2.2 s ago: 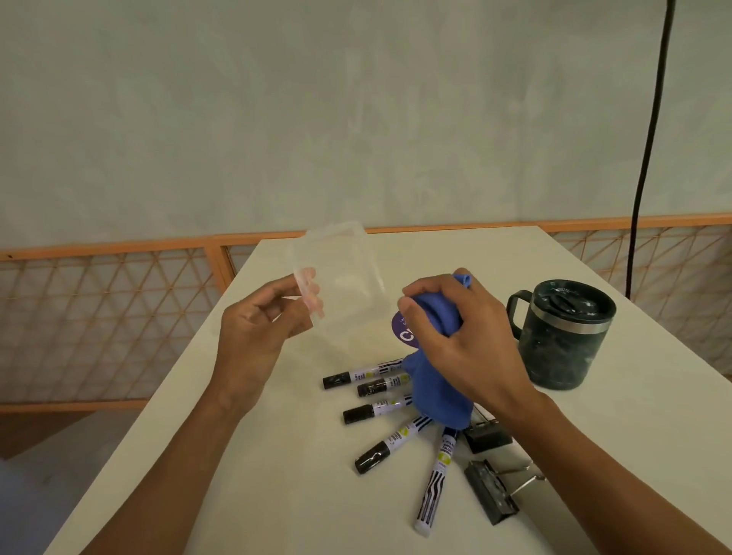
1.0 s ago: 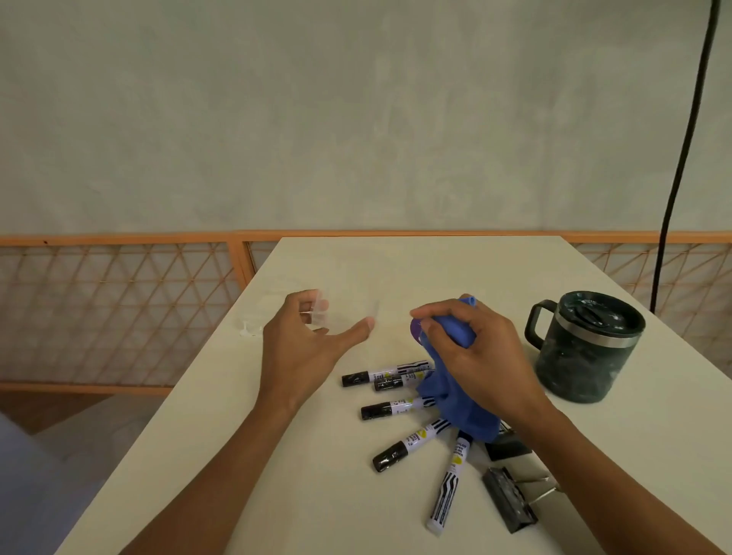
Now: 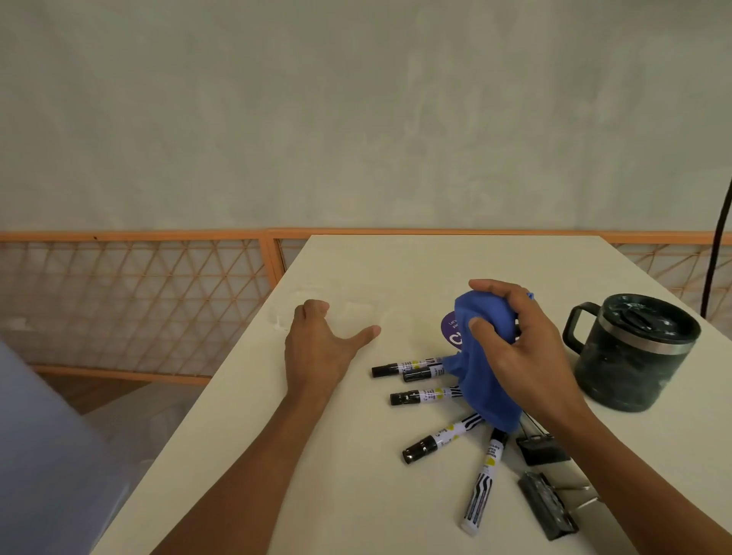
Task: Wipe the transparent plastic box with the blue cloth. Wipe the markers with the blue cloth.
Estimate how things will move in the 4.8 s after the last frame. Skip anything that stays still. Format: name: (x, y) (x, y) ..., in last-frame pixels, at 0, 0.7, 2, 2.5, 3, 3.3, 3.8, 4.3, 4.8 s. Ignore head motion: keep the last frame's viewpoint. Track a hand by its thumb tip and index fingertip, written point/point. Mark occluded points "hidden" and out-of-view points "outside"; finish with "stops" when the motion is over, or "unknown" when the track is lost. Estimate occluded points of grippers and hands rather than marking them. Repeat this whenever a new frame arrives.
transparent plastic box: (349, 316) (354, 307) (364, 299) stops
blue cloth: (480, 358) (481, 357) (500, 333) (473, 341) (447, 352) (451, 349) (461, 346) (471, 339) (466, 333)
black-capped white marker: (412, 366) (412, 366) (420, 363) (405, 312) (403, 314) (410, 298) (389, 296) (423, 320) (421, 319)
left hand: (380, 326)/(327, 307) (382, 312)/(327, 300) (390, 370)/(385, 364) (375, 305)/(380, 298) (378, 301)/(385, 290) (406, 317)/(410, 309) (391, 299)/(395, 297) (419, 323)/(424, 323) (416, 324)/(421, 323)
right hand: (476, 319)/(475, 284) (475, 320)/(476, 286) (510, 290)/(525, 275) (474, 313)/(476, 296) (438, 349)/(452, 328) (441, 339)/(456, 326) (460, 322)/(467, 303) (465, 319)/(465, 291) (468, 309)/(462, 275)

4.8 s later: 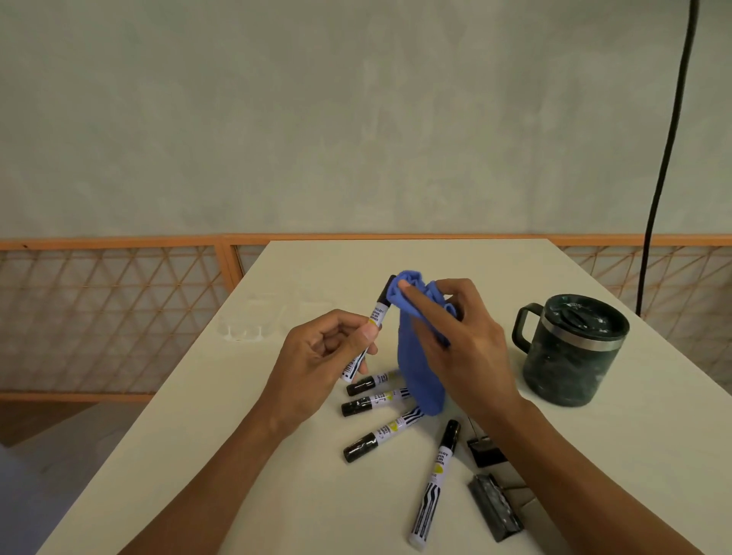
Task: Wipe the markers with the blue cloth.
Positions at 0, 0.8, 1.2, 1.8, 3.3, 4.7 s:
blue cloth: (416, 339) (434, 340) (416, 337) (418, 337) (428, 351) (423, 324)
black-capped white marker: (372, 326) (372, 328) (373, 327) (367, 329) (385, 312) (389, 267)
left hand: (366, 331)/(373, 330) (368, 334)/(370, 329) (371, 334)/(370, 330) (367, 337)/(365, 327) (366, 325)/(360, 299) (401, 359)/(389, 310)
right hand: (418, 314)/(411, 280) (436, 312)/(432, 275) (416, 332)/(400, 290) (422, 321)/(408, 287) (423, 319)/(414, 298) (442, 282)/(435, 268)

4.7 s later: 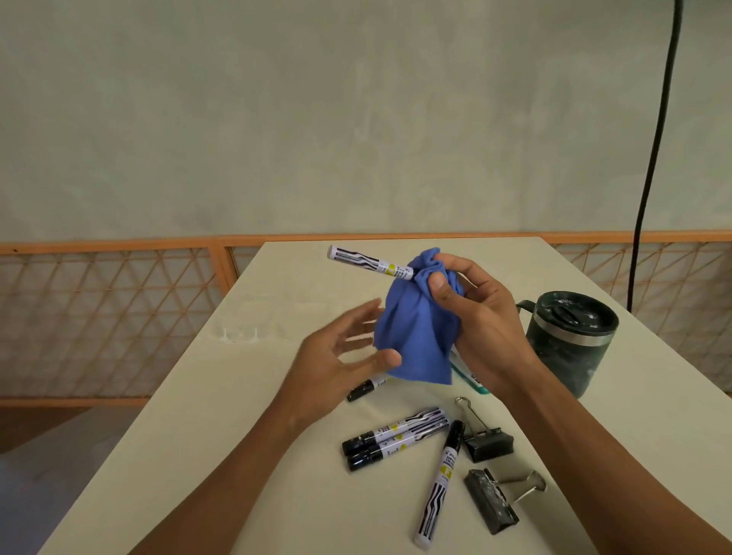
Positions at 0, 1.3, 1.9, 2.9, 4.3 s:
blue cloth: (417, 323) (431, 331) (419, 328) (415, 335) (387, 311)
black-capped white marker: (383, 267) (382, 305) (402, 304) (402, 312) (361, 310)
left hand: (396, 357)/(384, 309) (348, 314)/(351, 304) (381, 339)/(377, 323) (388, 351)/(385, 342) (323, 298)/(327, 289)
right hand: (436, 280)/(429, 267) (428, 294)/(426, 277) (425, 284)/(438, 269) (414, 290)/(427, 282) (403, 326)/(389, 303)

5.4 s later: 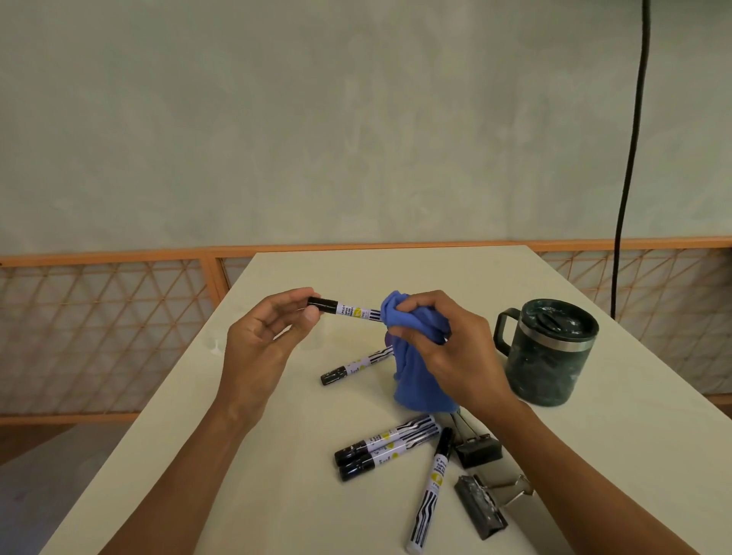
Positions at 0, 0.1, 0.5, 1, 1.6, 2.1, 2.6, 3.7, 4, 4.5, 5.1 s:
blue cloth: (415, 352) (414, 355) (400, 358) (390, 362) (394, 361) (397, 360) (396, 361) (412, 356) (413, 359) (401, 359) (391, 360)
black-capped white marker: (355, 311) (353, 316) (334, 318) (328, 310) (310, 306) (270, 284) (291, 299) (286, 309) stops
black-capped white marker: (359, 365) (359, 365) (359, 365) (359, 365) (359, 365) (359, 365) (359, 365) (359, 365) (366, 368) (347, 344) (330, 322)
left hand: (316, 315)/(314, 295) (314, 313)/(308, 297) (330, 319)/(326, 304) (334, 325)/(337, 312) (312, 319)/(311, 300) (275, 291)/(266, 287) (294, 310)/(287, 307) (360, 384)/(344, 367) (363, 369)/(350, 364) (352, 351)/(341, 344) (329, 326)/(332, 317)
right hand: (401, 330)/(403, 309) (402, 335)/(403, 314) (387, 343)/(390, 324) (379, 351)/(377, 339) (382, 347)/(383, 324) (387, 347)/(386, 323) (388, 347)/(387, 325) (423, 310)/(419, 301) (424, 314)/(419, 307) (394, 340)/(392, 320) (386, 347)/(380, 330)

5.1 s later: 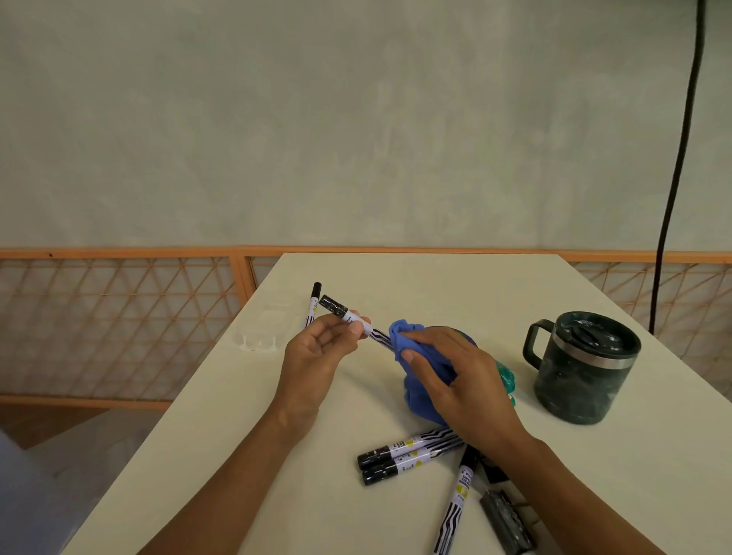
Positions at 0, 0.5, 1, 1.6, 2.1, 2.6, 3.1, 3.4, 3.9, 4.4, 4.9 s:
blue cloth: (417, 366) (442, 362) (440, 340) (446, 348) (440, 348) (432, 332) (428, 336) (431, 359) (437, 361) (418, 337) (433, 351)
black-capped white marker: (359, 324) (364, 332) (381, 342) (381, 341) (381, 340) (380, 340) (378, 341) (381, 343) (390, 344) (383, 342) (380, 342)
left hand: (356, 328)/(358, 319) (362, 332)/(363, 317) (376, 340)/(382, 333) (376, 341)/(380, 334) (379, 344)/(378, 331) (380, 345)/(377, 329) (380, 345)/(376, 327) (388, 348)/(381, 331) (378, 344)/(385, 343) (382, 341)/(385, 342) (379, 348)/(377, 338)
right hand: (413, 353)/(407, 334) (430, 342)/(423, 314) (433, 335)/(416, 306) (435, 329)/(430, 304) (430, 330)/(427, 304) (426, 343)/(408, 308) (419, 339)/(405, 311) (417, 332)/(421, 312) (441, 316)/(441, 307) (406, 351)/(400, 308) (430, 333)/(420, 300)

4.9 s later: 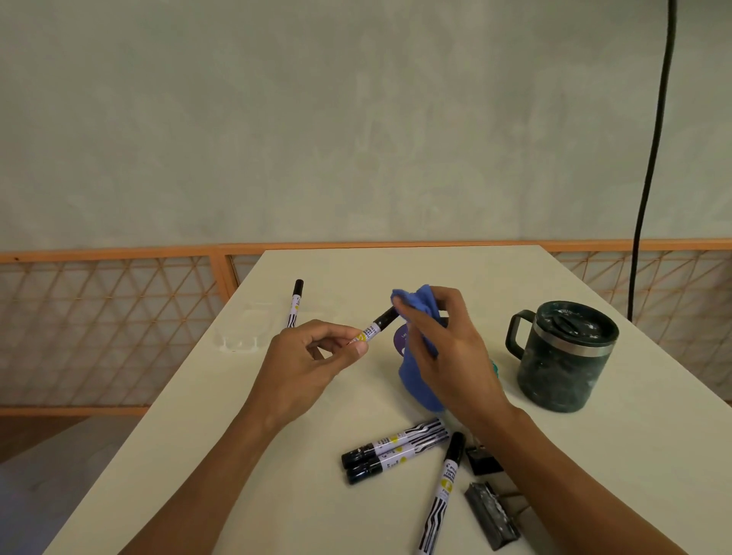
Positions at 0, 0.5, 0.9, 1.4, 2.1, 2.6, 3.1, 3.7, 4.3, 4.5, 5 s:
blue cloth: (416, 346) (403, 349) (405, 342) (407, 342) (399, 328) (409, 337) (412, 312) (420, 340) (395, 351) (405, 353) (407, 353)
black-capped white marker: (361, 339) (359, 334) (359, 332) (355, 328) (353, 326) (356, 328) (363, 332) (347, 325) (376, 332) (380, 337) (396, 319)
left hand: (362, 345)/(359, 335) (356, 341)/(355, 334) (357, 340)/(358, 330) (344, 336)/(348, 319) (348, 334)/(347, 319) (351, 333)/(351, 317) (336, 338)/(352, 324) (343, 332)/(344, 318) (368, 341)/(366, 330) (380, 351)/(377, 330) (369, 356)/(366, 344)
right hand: (413, 328)/(402, 294) (398, 334)/(376, 317) (394, 334)/(380, 321) (392, 337)/(382, 333) (397, 346)/(385, 314) (401, 331)/(392, 313) (416, 340)/(392, 305) (424, 323)/(411, 295) (410, 324)/(409, 296) (414, 314)/(420, 298) (414, 313)/(427, 297)

